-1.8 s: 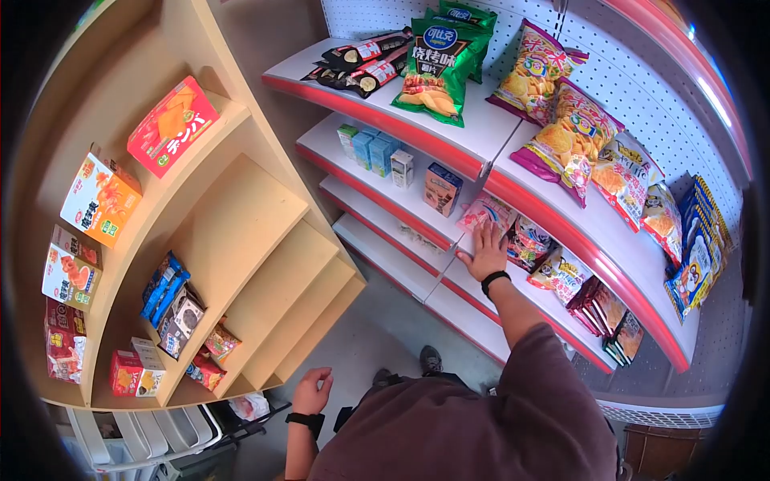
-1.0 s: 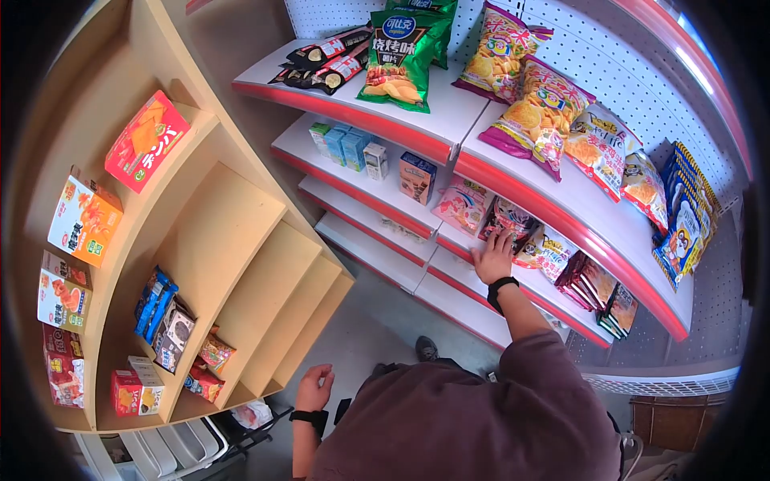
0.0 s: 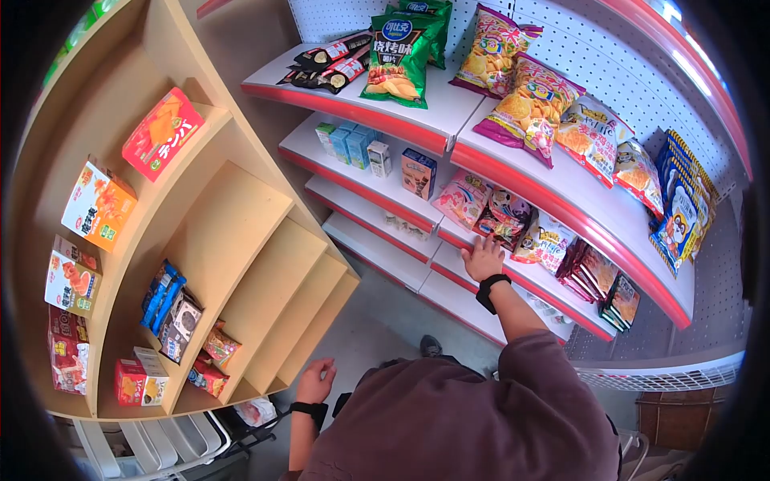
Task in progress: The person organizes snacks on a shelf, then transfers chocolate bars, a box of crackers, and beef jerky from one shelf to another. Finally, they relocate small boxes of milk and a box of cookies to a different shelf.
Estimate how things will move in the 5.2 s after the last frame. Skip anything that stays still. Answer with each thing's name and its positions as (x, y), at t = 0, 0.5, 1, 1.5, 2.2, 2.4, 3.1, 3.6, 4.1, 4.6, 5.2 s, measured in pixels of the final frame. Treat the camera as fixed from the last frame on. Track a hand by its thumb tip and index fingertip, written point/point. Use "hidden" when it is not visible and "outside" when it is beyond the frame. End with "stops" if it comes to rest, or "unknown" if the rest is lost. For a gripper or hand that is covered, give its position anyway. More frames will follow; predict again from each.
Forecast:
blue and pink cookie box: (419, 173) (419, 173) (419, 173) (419, 173) (420, 173) (419, 174) (261, 222) (256, 195) (262, 190) (249, 189) (250, 188)
left hand: (334, 370)/(332, 362) (337, 362)/(335, 355) (335, 355)/(334, 346) (304, 381)/(303, 373) (302, 381)/(299, 374) (302, 391)/(299, 385) (289, 409)/(285, 403) (272, 427)/(268, 423) (274, 412)/(269, 410) (275, 396)/(270, 393) (275, 372)/(270, 368)
right hand: (462, 253)/(479, 238) (453, 335)/(462, 335) (500, 372)/(505, 371) (439, 342)/(441, 347) (421, 175)/(434, 152) (415, 177)/(427, 156) (254, 224)/(243, 208) (246, 196)/(230, 184) (250, 186)/(232, 183) (250, 212)/(232, 207) (367, 151)/(365, 133)

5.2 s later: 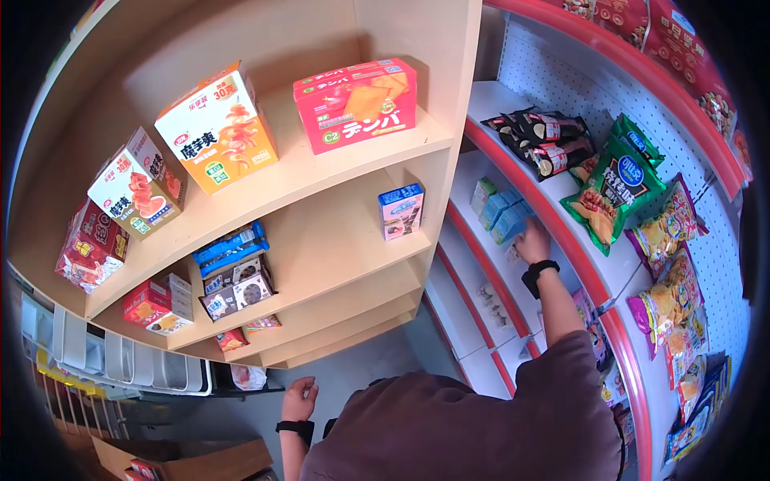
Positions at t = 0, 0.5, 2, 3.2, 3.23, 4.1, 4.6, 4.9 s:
light blue milk carton: (508, 227) (503, 227) (374, 308) (308, 261) (308, 261) (303, 256) (301, 242) (301, 235)
light blue milk carton: (522, 214) (514, 212) (377, 286) (318, 244) (319, 244) (330, 235) (328, 228) (327, 224)
left hand: (316, 387)/(312, 380) (318, 402)/(313, 396) (393, 339)/(350, 302) (326, 277)/(304, 259) (325, 276)/(304, 258) (322, 268)/(297, 256) (315, 225)/(298, 213) (313, 230)/(295, 221)
right hand: (517, 237)/(525, 219) (501, 226)/(523, 198) (383, 316)/(376, 270) (327, 271)/(325, 235) (327, 270)/(326, 235) (324, 258)/(341, 228) (319, 233)/(328, 216) (320, 230)/(333, 212)

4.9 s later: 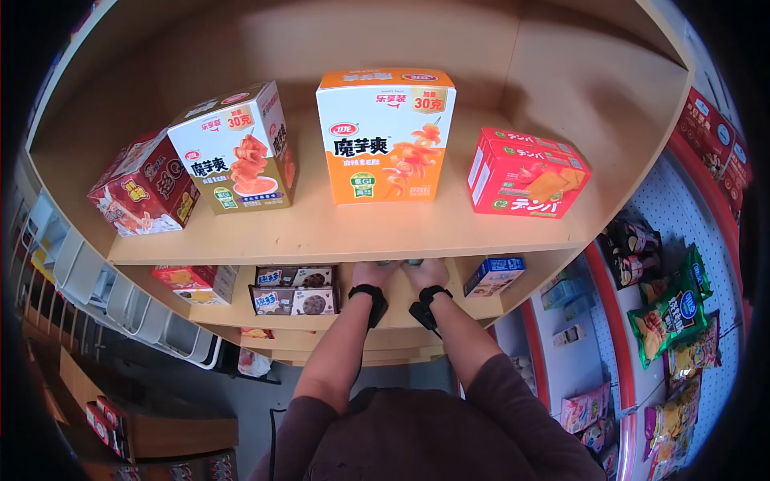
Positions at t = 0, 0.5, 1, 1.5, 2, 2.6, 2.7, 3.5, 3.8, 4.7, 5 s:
light blue milk carton: (555, 297) (555, 297) (555, 297) (554, 294) (556, 287) (551, 298) (558, 312) (412, 308) (408, 308) (394, 292) (394, 290)
light blue milk carton: (569, 290) (569, 290) (569, 290) (566, 287) hidden hidden hidden (417, 290) (406, 288) (441, 290) (437, 285)
left hand: (399, 262)/(380, 244) (402, 296)/(373, 265) (401, 297)/(391, 278) (403, 296)/(397, 281) (405, 295)/(399, 280) (403, 295)/(397, 282) (403, 295)/(397, 283) (388, 316)/(390, 288) (387, 319)/(388, 288) (397, 315)/(381, 296) (399, 313)/(381, 282)
right hand: (403, 263)/(421, 249) (399, 265)/(426, 250) (488, 332)/(491, 326) (563, 289)/(579, 279) (553, 290)/(574, 277) (547, 304)/(561, 289) (549, 315)/(564, 302) (410, 323)/(406, 296) (407, 323)/(393, 300) (434, 297)/(450, 277) (424, 301)/(435, 295)

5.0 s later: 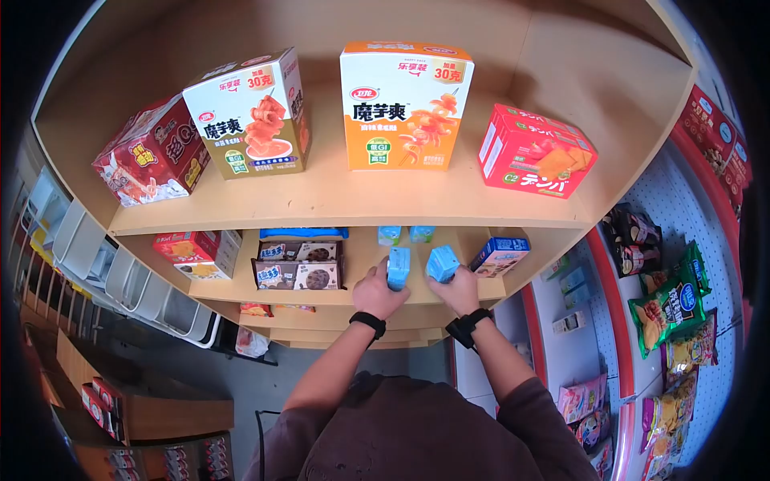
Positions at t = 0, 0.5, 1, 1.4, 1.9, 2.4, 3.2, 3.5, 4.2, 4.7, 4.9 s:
light blue milk carton: (398, 267) (389, 243) (389, 246) stops
light blue milk carton: (442, 263) (428, 239) (435, 242) stops
white milk carton: (568, 322) (568, 322) (568, 322) (568, 322) (568, 322) (568, 322) (568, 322) (568, 322) (568, 321) (559, 356) (518, 350)
left hand: (403, 290)/(385, 258) (398, 259)/(375, 240) (398, 273)/(376, 251) (397, 271)/(376, 248) (398, 271)/(376, 247) (397, 288)/(373, 261) stops
right hand: (428, 278)/(439, 273) (415, 244)/(425, 240) (421, 258)/(432, 252) (420, 263)/(436, 251) (418, 262)/(438, 249) (420, 265)/(438, 250) (472, 355)/(473, 348) (522, 367)/(521, 364) (567, 327)/(584, 319) (565, 360)/(574, 358) (525, 356)/(539, 346)

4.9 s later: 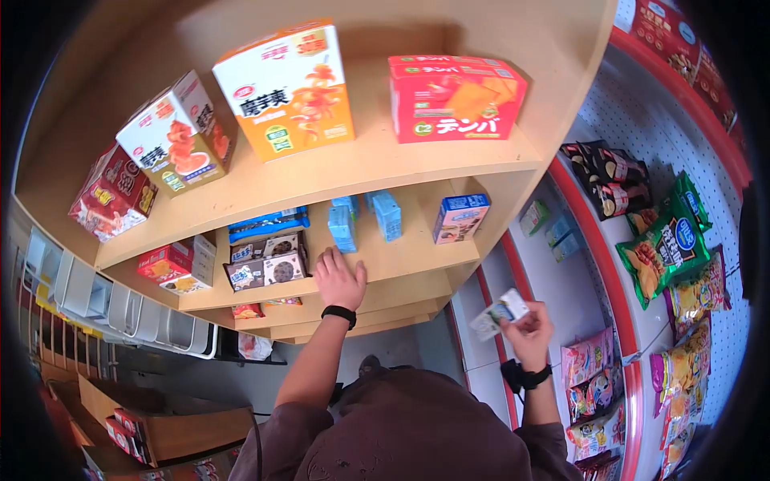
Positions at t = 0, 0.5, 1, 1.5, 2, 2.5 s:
white milk carton: (499, 314) (379, 253) (370, 238) stops
right hand: (504, 320)/(518, 307) (372, 262)/(388, 245) (361, 251)/(378, 234) (368, 260)/(379, 249) (367, 261)/(379, 253) (389, 247)/(403, 231)

